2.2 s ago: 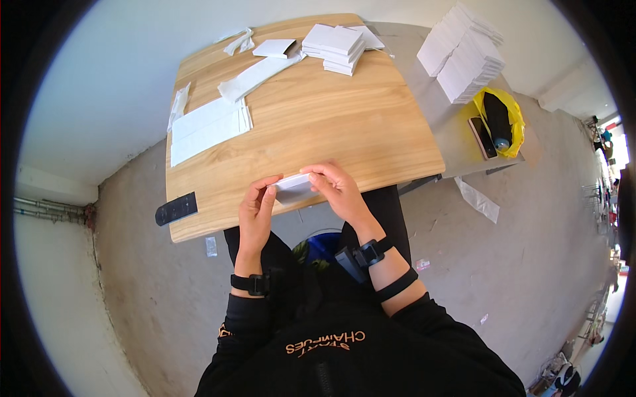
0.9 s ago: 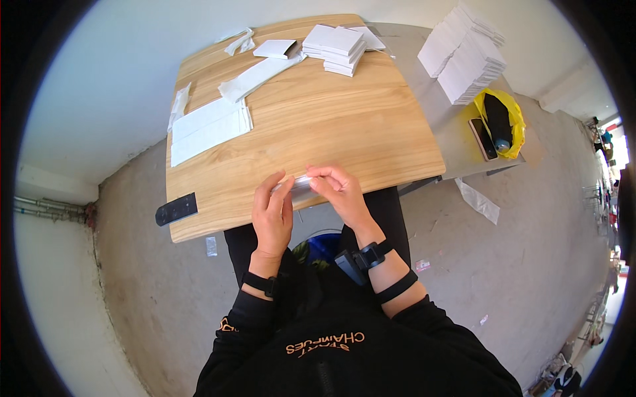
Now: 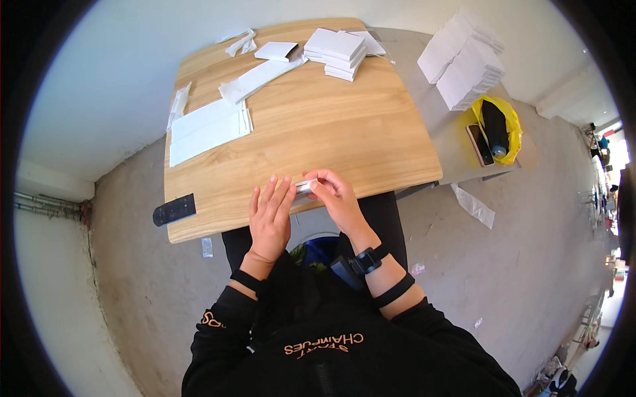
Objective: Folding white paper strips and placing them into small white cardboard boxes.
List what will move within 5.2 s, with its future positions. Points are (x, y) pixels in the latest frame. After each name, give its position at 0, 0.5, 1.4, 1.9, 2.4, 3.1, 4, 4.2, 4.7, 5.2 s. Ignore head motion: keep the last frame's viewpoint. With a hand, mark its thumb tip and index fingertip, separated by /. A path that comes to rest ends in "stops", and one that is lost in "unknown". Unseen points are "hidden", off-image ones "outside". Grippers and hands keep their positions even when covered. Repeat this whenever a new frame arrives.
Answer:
small white cardboard box: (301, 191) (302, 190) (300, 190) (459, 98) (500, 56) (493, 52) stops
left hand: (282, 206)/(293, 186) (295, 219)/(295, 184) (297, 228)/(290, 183) (268, 234)/(249, 204) (278, 243)/(255, 201) unknown
right hand: (313, 183)/(307, 178) (314, 181)/(306, 175) (303, 192)/(298, 182) (464, 129)/(458, 128) (505, 66)/(507, 76) (483, 71)/(510, 79) (482, 82)/(507, 90) (471, 107)/(488, 108) (390, 166)/(388, 162) (350, 171)/(349, 164)

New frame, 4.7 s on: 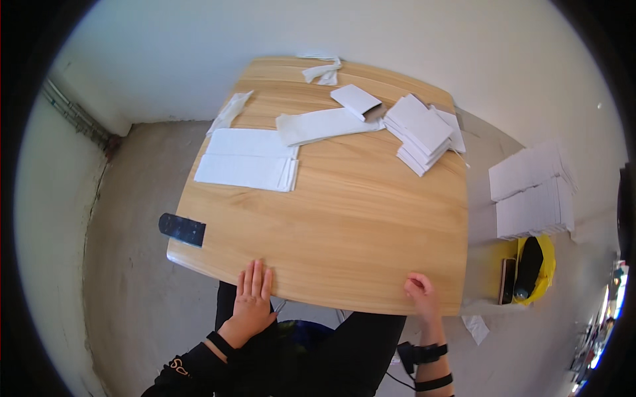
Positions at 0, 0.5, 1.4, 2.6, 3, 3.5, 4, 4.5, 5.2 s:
stack of white paper strips: (245, 173) (245, 173) (254, 175) (346, 221) stops
white paper strip: hidden hidden hidden hidden (343, 220) (349, 260) (347, 264) (349, 265) (326, 269)
left hand: (277, 314)/(268, 270) (207, 203)/(196, 192) (208, 181)/(201, 175) (302, 223)/(300, 214) (300, 225)/(290, 204) (332, 302)/(335, 260) (325, 311)/(329, 267) (321, 308)/(330, 268) (337, 298)/(341, 279)
right hand: (412, 282)/(412, 275) (371, 273)/(373, 265) (375, 272)/(374, 266) (388, 244)/(396, 236) (387, 235)/(394, 232) (391, 283)/(402, 274) (393, 281)/(401, 273) (402, 281)/(407, 278) (368, 288)/(371, 292)

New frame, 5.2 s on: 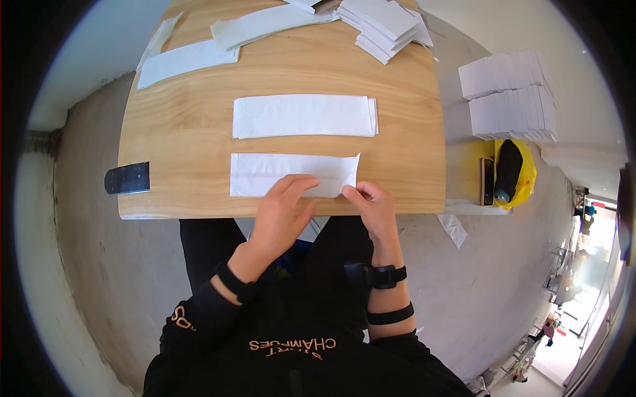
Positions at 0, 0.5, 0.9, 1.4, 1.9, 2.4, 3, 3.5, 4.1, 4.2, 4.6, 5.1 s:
white paper strip: (293, 173) (291, 172) (294, 172) (290, 174) (289, 171) (286, 172) (283, 171) (293, 162) (297, 174) (295, 175) (281, 170) (278, 165)
left hand: (312, 204)/(313, 181) (331, 196)/(330, 187) (331, 193)/(330, 186) (332, 198)/(331, 183) (335, 197)/(340, 182) (333, 195)/(334, 188) (331, 192)/(330, 188) (311, 180)/(310, 175) (342, 186)/(340, 180) (333, 191)/(331, 184) (310, 175)/(310, 170) (299, 175)/(298, 170)
right hand: (344, 189)/(349, 193) (339, 191)/(342, 195) (353, 187)/(350, 187) (344, 193)/(346, 185) (346, 190)/(346, 187) (343, 194)/(343, 188) (339, 191)/(342, 186) (354, 193)/(357, 189) (352, 188)/(362, 183) (337, 189)/(345, 187) (330, 181)/(331, 180) (330, 178)/(331, 179)

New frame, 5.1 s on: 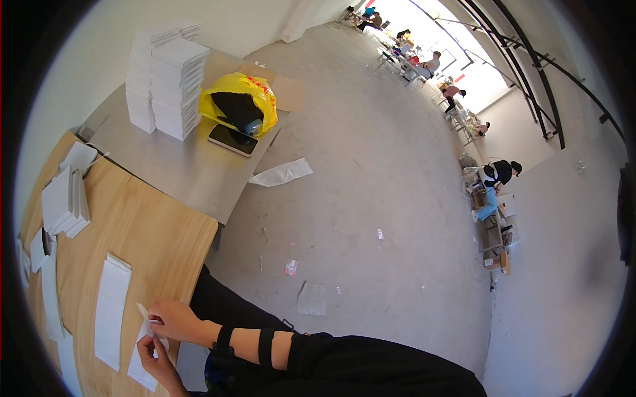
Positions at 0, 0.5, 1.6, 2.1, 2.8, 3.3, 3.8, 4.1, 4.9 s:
white paper strip: (140, 355) (140, 351) (141, 349) (139, 348) (150, 396) outside outside outside (136, 360)
white paper strip: hidden hidden (167, 309) (161, 316) (157, 340) (152, 331) stops
left hand: (154, 339)/(151, 337) (161, 338)/(158, 338) (150, 356)/(149, 356) (149, 355)/(149, 355) outside outside outside outside (183, 368)/(155, 360)
right hand: (155, 324)/(158, 321) (161, 316)/(163, 312) (169, 287)/(168, 266) (163, 300)/(157, 293) (157, 308)/(148, 299) (161, 361)/(144, 356) (162, 361)/(143, 356) (154, 356)/(142, 351) (166, 293)/(167, 289)

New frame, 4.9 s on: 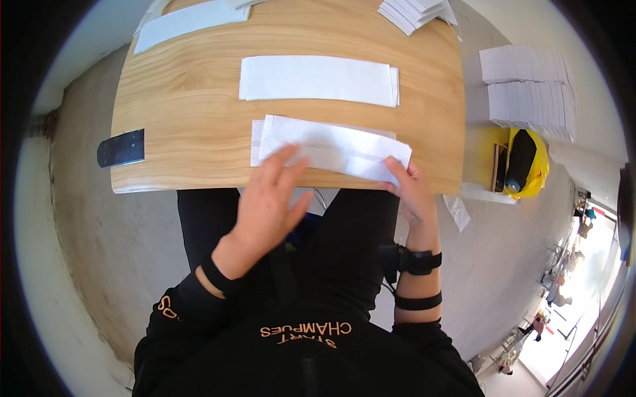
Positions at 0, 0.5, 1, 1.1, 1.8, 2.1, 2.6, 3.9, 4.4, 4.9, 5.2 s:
white paper strip: (336, 149) (384, 150) (383, 149) (381, 149) (371, 146) (383, 147) (383, 147) (369, 144) (368, 145) (370, 146) (386, 148)
white paper strip: (256, 143) (256, 143) (302, 142) (299, 142) (289, 141) (291, 141) stops
left hand: (306, 198)/(307, 160) (266, 197)/(246, 140) (275, 206)/(259, 144) (271, 205)/(257, 143) (270, 204)/(253, 142) (269, 201)/(255, 141) (232, 151)/(218, 147) (231, 135)/(235, 138) (240, 138)/(239, 144) stops
right hand: (391, 157)/(385, 152) (425, 156)/(430, 151) (425, 159)/(434, 152) (423, 158)/(433, 151) (416, 153)/(429, 145) (432, 161)/(445, 152) (332, 150)/(342, 128) (386, 159)/(400, 145) (382, 159)/(399, 143) (382, 158)/(399, 142) (329, 155)/(339, 130)

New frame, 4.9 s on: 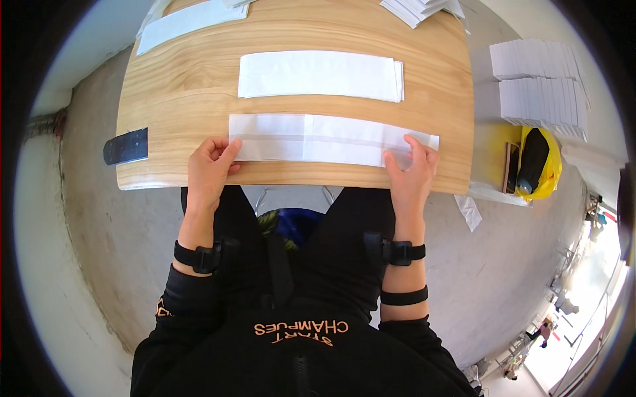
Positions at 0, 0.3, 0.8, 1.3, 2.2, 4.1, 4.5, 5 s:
white paper strip: (372, 143) (386, 145) (388, 143) (417, 142) stops
white paper strip: (294, 137) (295, 137) (302, 129) (333, 133) (341, 141) (342, 142) (339, 142) (348, 142)
left hand: (238, 140)/(235, 146) (241, 140)/(238, 144) (301, 145)/(294, 147) (339, 168)/(331, 152) (314, 194)/(316, 139) (307, 197)/(317, 140) (307, 189)/(315, 139) (329, 185)/(325, 124)
right hand: (386, 156)/(404, 139) (330, 152)/(340, 127) (329, 149)/(334, 127) (347, 144)/(360, 128) (366, 151)/(391, 132) (377, 151)/(389, 138) (366, 155)/(372, 132) (371, 154)/(380, 131)

